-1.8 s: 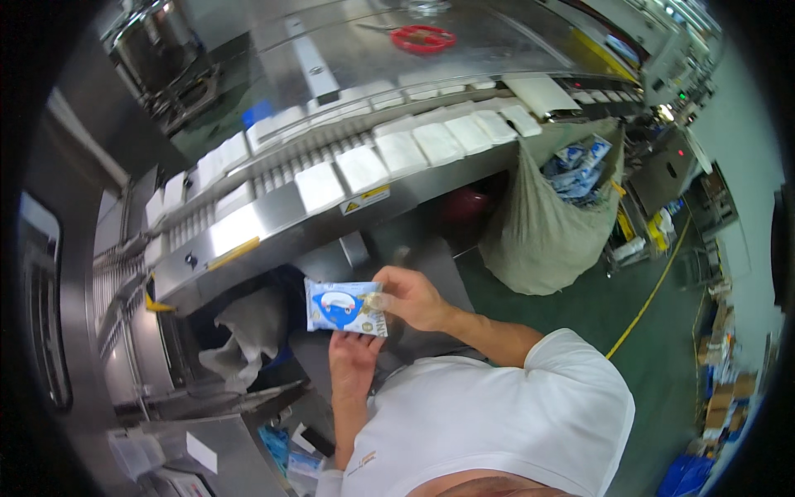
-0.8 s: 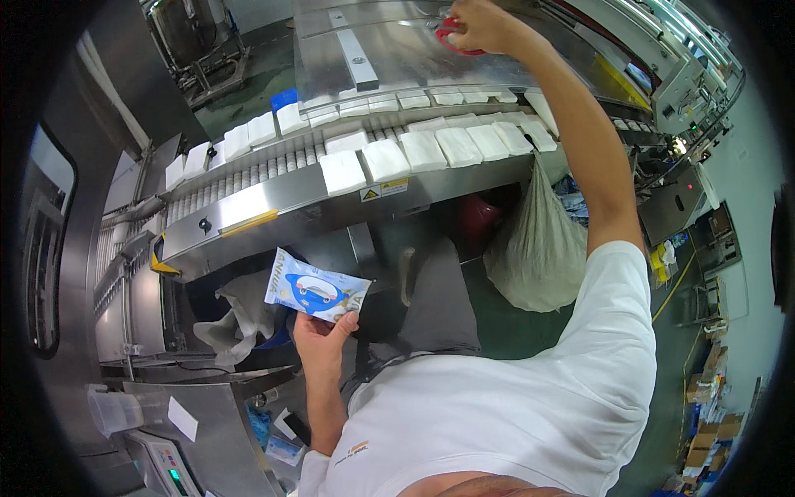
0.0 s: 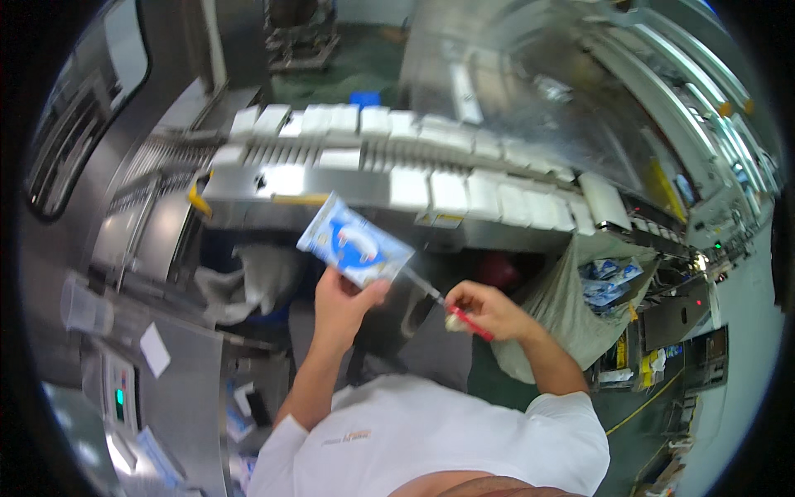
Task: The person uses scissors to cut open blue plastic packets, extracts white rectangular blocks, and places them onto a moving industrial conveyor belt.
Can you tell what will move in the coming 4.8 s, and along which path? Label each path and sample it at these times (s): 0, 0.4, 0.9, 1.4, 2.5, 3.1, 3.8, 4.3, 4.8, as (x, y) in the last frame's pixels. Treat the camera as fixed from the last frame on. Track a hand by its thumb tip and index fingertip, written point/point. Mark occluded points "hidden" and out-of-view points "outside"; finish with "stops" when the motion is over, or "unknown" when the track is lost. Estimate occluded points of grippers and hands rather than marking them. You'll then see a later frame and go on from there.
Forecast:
red-handled scissors: (462, 316) (519, 271) (537, 113) (547, 121) stops
blue plastic packet: (355, 245) (342, 247) (385, 282) (403, 299) (398, 298) (371, 333) (377, 343) (388, 352) (393, 350)
white rectangular block: hidden hidden hidden hidden hidden (429, 252) (439, 300) (444, 292) (442, 290)
left hand: (386, 286)/(368, 264) (373, 283)/(357, 263) (395, 316)/(391, 299) (376, 317)/(382, 296) (399, 271)/(394, 265) (391, 284)/(391, 262) (405, 310)/(404, 268) (427, 300)/(424, 280) (426, 298)/(421, 278)
right hand: (451, 325)/(449, 311) (514, 268)/(516, 252) (540, 103)/(546, 89) (435, 315)/(427, 308) (425, 301)/(424, 275) (471, 251)/(469, 236) (462, 308)/(459, 298) (486, 301)/(499, 253) (458, 298)/(455, 285)

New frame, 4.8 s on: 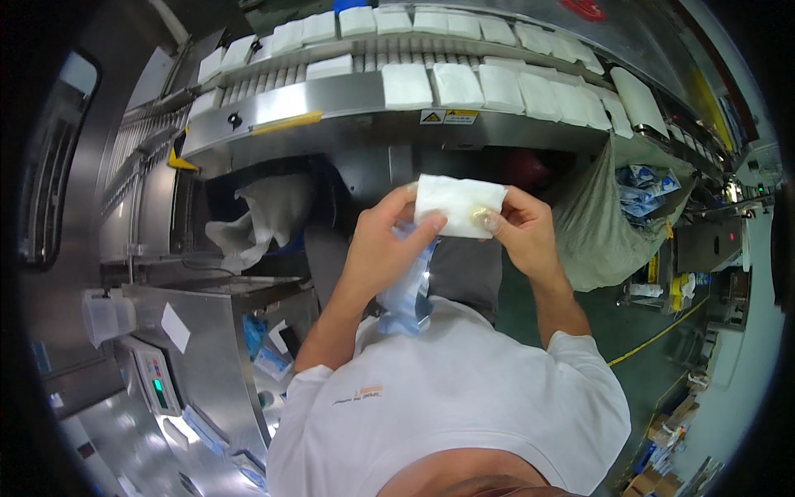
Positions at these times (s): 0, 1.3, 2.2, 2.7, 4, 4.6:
blue plastic packet: (407, 286) (335, 313) (343, 302) (338, 309) (644, 195) hidden
white rectangular block: (460, 206) (528, 21) (443, 68) (356, 85) hidden hidden
left hand: (440, 219)/(432, 194) (325, 249)/(315, 235) (338, 236)/(329, 218) (334, 245)/(327, 227) (238, 372)/(220, 375) (213, 417)/(195, 433)
right hand: (481, 215)/(475, 199) (544, 14)/(542, 9) (463, 83)/(467, 54) (350, 102)/(363, 80) (618, 160)/(623, 152) (471, 137)/(467, 122)

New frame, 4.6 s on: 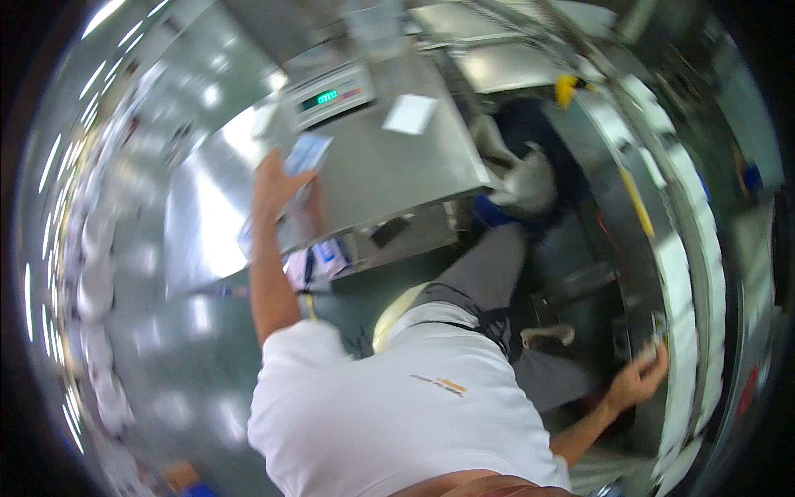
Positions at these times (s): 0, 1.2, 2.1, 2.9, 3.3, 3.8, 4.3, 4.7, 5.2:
red-handled scissors: (748, 390) (748, 390) hidden (587, 393) (660, 456) (753, 361) (752, 375) stops
blue plastic packet: (306, 155) (618, 334) (617, 295) (653, 281) (633, 288) (626, 336) (638, 370) (621, 374) (631, 341)
left hand: (309, 169)/(279, 149) (571, 323)/(580, 309) (576, 309)/(594, 280) (619, 318)/(628, 284) (593, 314)/(604, 284) (580, 342)/(592, 316) (593, 327)/(592, 320) (608, 346)/(609, 341) (640, 302)/(639, 297)
right hand: (652, 352)/(662, 344) (588, 342)/(590, 345) unknown

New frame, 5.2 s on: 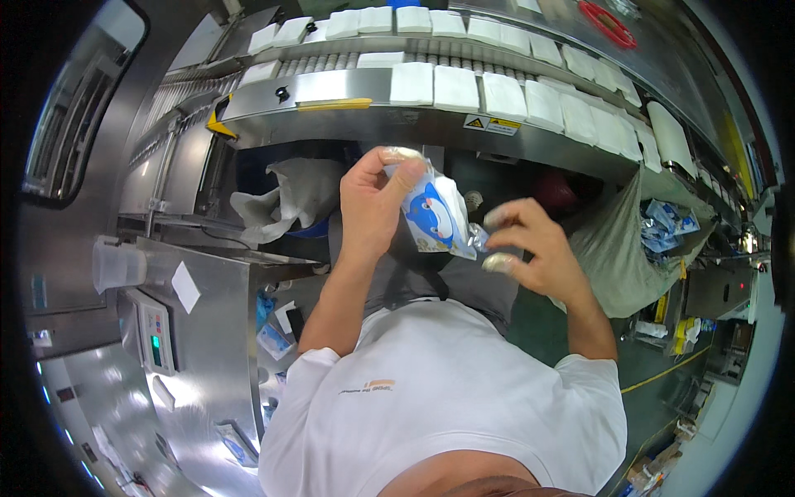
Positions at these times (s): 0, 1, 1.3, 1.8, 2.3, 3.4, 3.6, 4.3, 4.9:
blue plastic packet: (435, 215) (445, 223) (439, 218) (456, 212) (442, 234) (414, 270) (403, 271) (350, 293) (438, 252)
white rectangular block: (452, 199) (500, 204) (511, 205) (497, 195) (507, 197) (493, 199) (484, 208) (618, 78) (643, 95)
left hand: (418, 165)/(415, 161) (439, 187)/(434, 181) (414, 174)/(412, 170) (426, 172)/(423, 171) (473, 201)/(483, 148) (460, 223)/(458, 199) (450, 227)/(452, 204) (356, 234)/(358, 224) (441, 196)/(432, 178)
right hand: (495, 258)/(497, 239) (472, 223)/(467, 209) (479, 215)/(478, 207) (505, 202)/(500, 186) (523, 182)/(502, 190) (499, 212)/(496, 188) (496, 223)/(488, 197) (611, 58)/(614, 50) (534, 207)/(528, 181)

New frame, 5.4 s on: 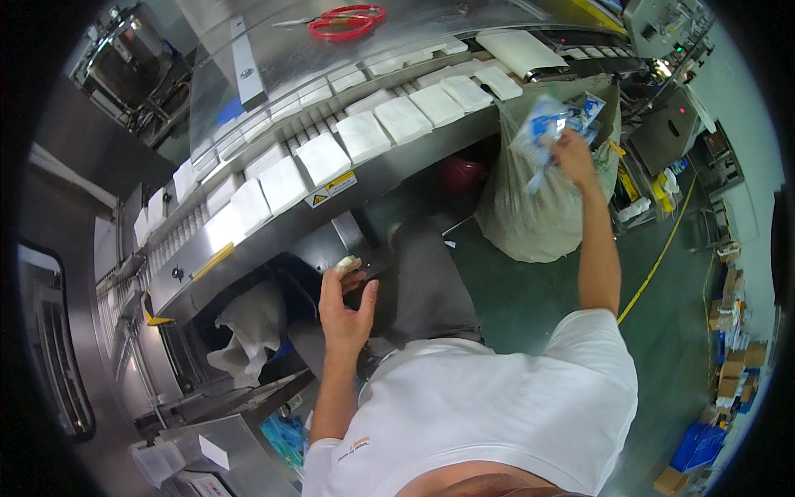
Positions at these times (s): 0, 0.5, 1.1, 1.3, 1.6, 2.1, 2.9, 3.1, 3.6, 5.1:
white rectangular block: hidden hidden hidden hidden (398, 50) (263, 158) (350, 234) (346, 267) (343, 286) (212, 238)
left hand: (372, 281)/(354, 259) (362, 103)/(355, 74) (382, 72)/(373, 59) (383, 74)/(371, 63) (387, 65)/(378, 55) (236, 154)/(257, 158) (367, 278)/(332, 232) (338, 302)/(296, 247) (336, 286)/(314, 264) (213, 230)/(204, 205)
right hand: (548, 144)/(550, 145) (433, 66)/(431, 46) (406, 63)/(397, 54) (406, 59)/(397, 51) (397, 48)/(388, 38) (377, 45)/(377, 40) (357, 256)/(338, 239) (374, 275)/(343, 267) (370, 287)/(354, 264) (338, 303)/(330, 294)

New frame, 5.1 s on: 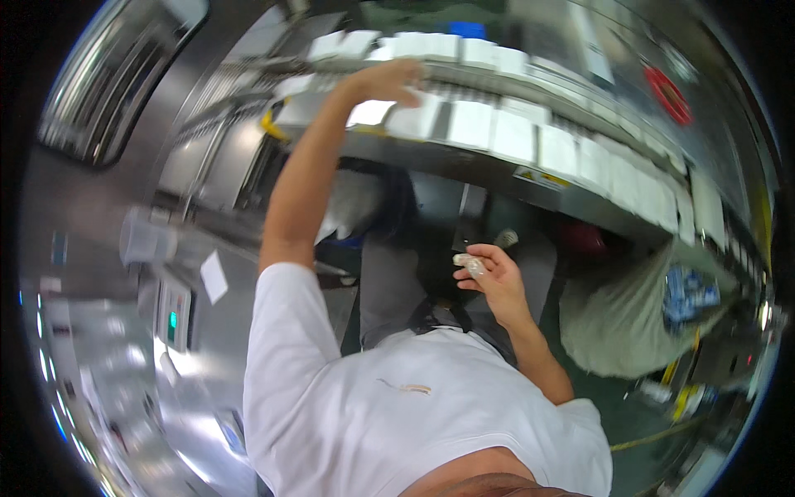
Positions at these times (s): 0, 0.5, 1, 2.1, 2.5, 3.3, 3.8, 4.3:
red-handled scissors: (666, 94) (666, 94) (666, 94) (666, 94) (666, 94) (686, 277) (547, 324) (717, 217)
blue plastic packet: (232, 432) (232, 432) (237, 359) (474, 261) (481, 275) (481, 234) (501, 232) (509, 266)
left hand: (422, 104)/(426, 78) (239, 311)/(214, 310) (255, 369)/(229, 355) (459, 279)/(449, 254) (472, 303)/(462, 266) (484, 265)/(469, 226) (500, 260)/(485, 222) (494, 289)/(487, 254)
right hand: (474, 263)/(471, 249) (459, 272)/(453, 261) (401, 293)/(392, 283) (483, 297)/(479, 291) (701, 120)/(708, 114) (658, 294)/(669, 258) (533, 338)/(539, 326) (718, 231)/(727, 213)

